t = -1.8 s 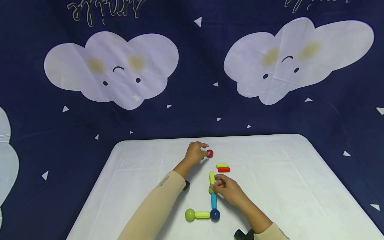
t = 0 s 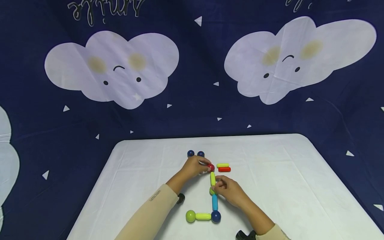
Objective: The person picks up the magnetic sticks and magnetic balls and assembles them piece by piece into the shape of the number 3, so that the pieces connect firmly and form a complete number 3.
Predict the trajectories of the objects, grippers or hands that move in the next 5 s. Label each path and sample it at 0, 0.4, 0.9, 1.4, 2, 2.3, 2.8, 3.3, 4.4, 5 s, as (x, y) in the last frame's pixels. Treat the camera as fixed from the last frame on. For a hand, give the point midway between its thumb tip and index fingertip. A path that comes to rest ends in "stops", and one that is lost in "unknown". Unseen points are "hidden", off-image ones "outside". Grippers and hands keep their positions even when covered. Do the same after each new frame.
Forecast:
yellow magnetic stick: (223, 165) (223, 165) (223, 165) (223, 165) (223, 165) (223, 165) (221, 165) (215, 164) (200, 171) (203, 171)
left hand: (211, 167) (211, 169) (212, 170) (216, 163) (221, 165) (221, 165) (219, 166) (212, 165) (197, 171) (200, 170)

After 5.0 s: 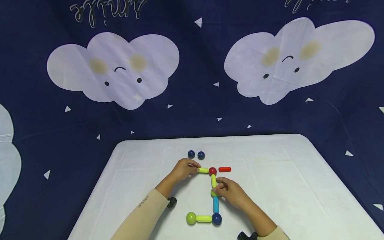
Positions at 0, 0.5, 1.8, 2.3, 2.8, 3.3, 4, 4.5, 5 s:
dark blue magnetic ball: (191, 154) (191, 154) (191, 154) (191, 154) (191, 156) (189, 161) (190, 170) stops
left hand: (200, 170) (201, 169) (194, 158) (191, 152) (192, 154) (190, 160) (191, 169) stops
right hand: (215, 185) (215, 187) (214, 186) (214, 186) (214, 186) (214, 186) (215, 173) (212, 170) (212, 169)

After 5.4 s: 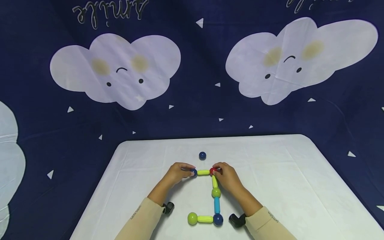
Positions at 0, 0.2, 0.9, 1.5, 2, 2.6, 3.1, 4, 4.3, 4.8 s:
red magnetic ball: (213, 171) (213, 172) (215, 174) (220, 176) stops
yellow magnetic stick: (203, 173) (203, 173) (205, 174) (209, 177) stops
dark blue magnetic ball: (194, 173) (194, 173) (195, 174) (199, 177) stops
red magnetic stick: (226, 170) (226, 170) (226, 170) (226, 170) (226, 170) (226, 170) (222, 169) (215, 167) (208, 167) (194, 168)
magnetic stick and ball assembly: (217, 205) (217, 206) (218, 208) (224, 211) stops
left hand: (195, 172) (195, 172) (196, 173) (201, 176) (204, 174) (219, 166) unknown
right hand: (214, 170) (214, 171) (215, 186) (221, 190) stops

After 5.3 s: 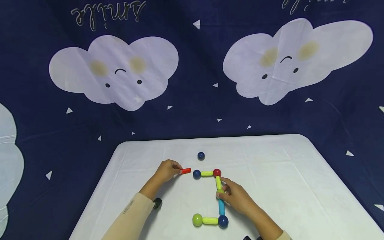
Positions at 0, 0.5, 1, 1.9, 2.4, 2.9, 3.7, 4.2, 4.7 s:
red magnetic stick: (185, 171) (182, 178) (192, 186) (206, 191) stops
left hand: (182, 172) (179, 179) (188, 186) (202, 191) (202, 192) (201, 189) (197, 158) (198, 152) (202, 154)

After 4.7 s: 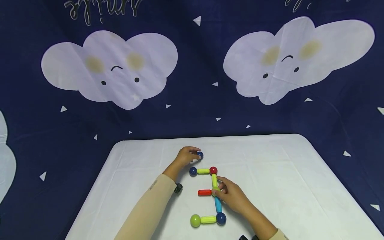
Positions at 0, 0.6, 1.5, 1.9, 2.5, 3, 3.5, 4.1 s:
dark blue magnetic ball: (200, 155) (200, 156) (190, 163) (183, 170) (185, 182) (190, 188) (194, 190) (194, 190)
left hand: (201, 154) (203, 156) (192, 162) (185, 169) (188, 183) (193, 189) (196, 190) (197, 190)

